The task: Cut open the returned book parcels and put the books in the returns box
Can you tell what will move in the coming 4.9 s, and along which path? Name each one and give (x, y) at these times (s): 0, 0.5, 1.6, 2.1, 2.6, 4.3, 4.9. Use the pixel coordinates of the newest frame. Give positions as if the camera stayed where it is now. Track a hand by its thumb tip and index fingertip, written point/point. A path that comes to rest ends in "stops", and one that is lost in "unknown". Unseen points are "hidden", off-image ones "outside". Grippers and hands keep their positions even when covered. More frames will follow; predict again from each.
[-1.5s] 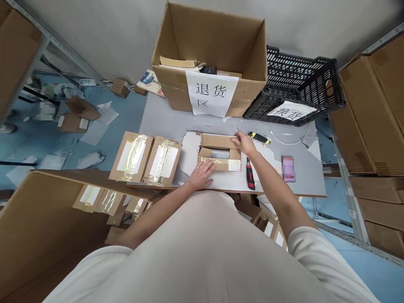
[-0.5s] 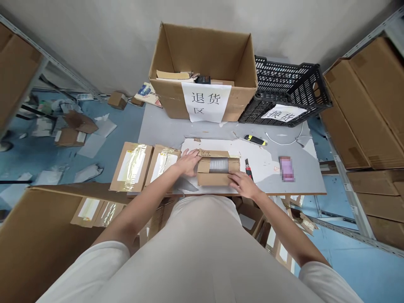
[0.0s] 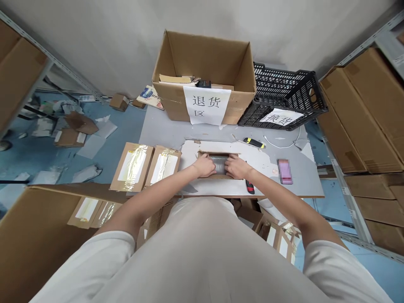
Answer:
small cardboard parcel box: (218, 165) (220, 162) hidden (219, 156) (220, 156) (232, 153) (232, 153)
black crossword book: hidden hidden (204, 163) (201, 166) (203, 163) (235, 167) (250, 150)
white foam wrapping sheet: (219, 166) (219, 166) (213, 162) (211, 161) (214, 159) (205, 170) (212, 184)
left hand: (216, 174)/(210, 172) (204, 181)/(206, 148) unknown
right hand: (227, 174)/(229, 171) (235, 181)/(233, 152) (224, 175)/(218, 163) (219, 176)/(215, 164) (224, 166)/(220, 165) (247, 182)/(247, 175) (261, 167)/(259, 161)

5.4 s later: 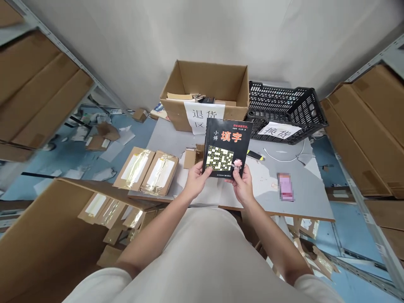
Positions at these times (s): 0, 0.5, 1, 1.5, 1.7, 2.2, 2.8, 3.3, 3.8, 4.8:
black crossword book: (227, 149) (224, 170) (225, 166) (216, 161) (216, 165) (216, 169) (214, 170) (208, 167) (206, 109) hidden
left hand: (214, 167)/(214, 162) (206, 174)/(217, 171) (203, 187)/(206, 172) (199, 180)/(201, 177) (200, 181)/(202, 177) (197, 178)/(200, 171) (189, 175)/(207, 181) (190, 177)/(195, 176) (183, 169)/(188, 167) (184, 153)/(184, 149)
right hand: (236, 169)/(236, 161) (234, 150)/(234, 145) (228, 149)/(236, 151) (232, 150)/(229, 142) (236, 148)/(232, 140) (243, 151)/(235, 145) (230, 153)/(229, 155) (228, 149)/(222, 146) (227, 107)/(225, 107) (260, 130)/(263, 122)

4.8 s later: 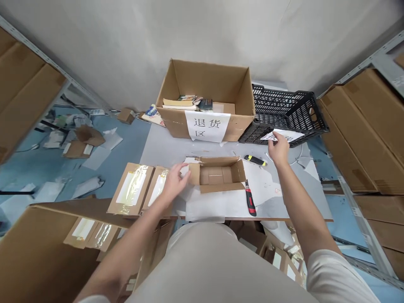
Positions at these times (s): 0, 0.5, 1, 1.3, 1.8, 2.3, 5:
small cardboard parcel box: (218, 174) (218, 174) (218, 174) (218, 174) (218, 174) (218, 174) (315, 266)
white foam wrapping sheet: (208, 205) (208, 205) (208, 205) (208, 205) (208, 205) (208, 205) outside
large open cardboard box with paper sign: (207, 102) (208, 100) (210, 99) (209, 100) (209, 104) (209, 109) (207, 111)
black plastic crate with paper sign: (286, 116) (284, 115) (284, 117) (284, 118) (286, 123) stops
left hand: (189, 171)/(188, 164) (215, 120)/(217, 110) (219, 118)/(215, 118) (218, 118)/(215, 119) (217, 127)/(214, 127) (221, 131)/(219, 128) (269, 255)/(275, 228)
right hand: (268, 140)/(270, 131) (268, 132)/(267, 123) (265, 125)/(261, 125) (261, 127)/(259, 128) (261, 133)/(258, 133) (261, 136)/(260, 132) outside/(312, 291)

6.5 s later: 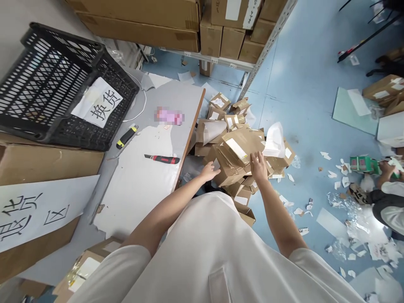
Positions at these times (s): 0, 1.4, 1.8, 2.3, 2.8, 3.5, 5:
taped cardboard parcel with white label: hidden (94, 281) (86, 263) (122, 207) (136, 203) (130, 206) (121, 209)
left hand: (222, 171)/(215, 161) outside/(111, 293) (88, 290)/(95, 280) (115, 228)/(112, 225) unknown
right hand: (254, 163)/(250, 155) (91, 255)/(83, 254) (91, 233)/(90, 228) (133, 196)/(139, 186) (154, 196)/(142, 181) (132, 187)/(144, 186) (124, 187)/(134, 186)

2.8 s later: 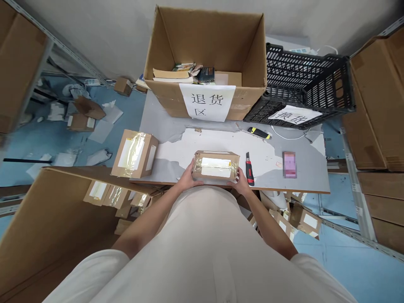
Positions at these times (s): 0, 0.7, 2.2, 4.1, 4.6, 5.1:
taped cardboard parcel with white label: (216, 167) (214, 164) (214, 160) (212, 164) (214, 158) (214, 151)
right hand: (227, 183)/(234, 166) (233, 164)/(229, 168) (233, 159)/(230, 162) (226, 182)/(227, 168) (233, 158)/(232, 165) (241, 168)/(247, 163)

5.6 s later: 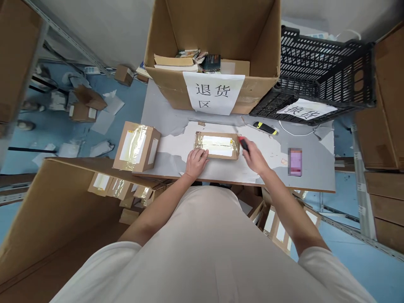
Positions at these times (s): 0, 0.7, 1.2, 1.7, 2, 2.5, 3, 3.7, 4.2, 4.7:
red and black utility knife: (239, 154) (199, 141) (193, 142) (245, 150) (263, 152) (267, 155) (260, 158) (242, 160) (242, 179) (252, 149)
left hand: (208, 159)/(210, 152) (205, 158)/(209, 155) (207, 158)/(210, 154) (208, 158)/(210, 153) (207, 160)/(210, 153) (221, 162)/(220, 134) (222, 159)/(218, 133) (207, 156)/(206, 145) (213, 135)/(214, 122) (199, 154)/(190, 148)

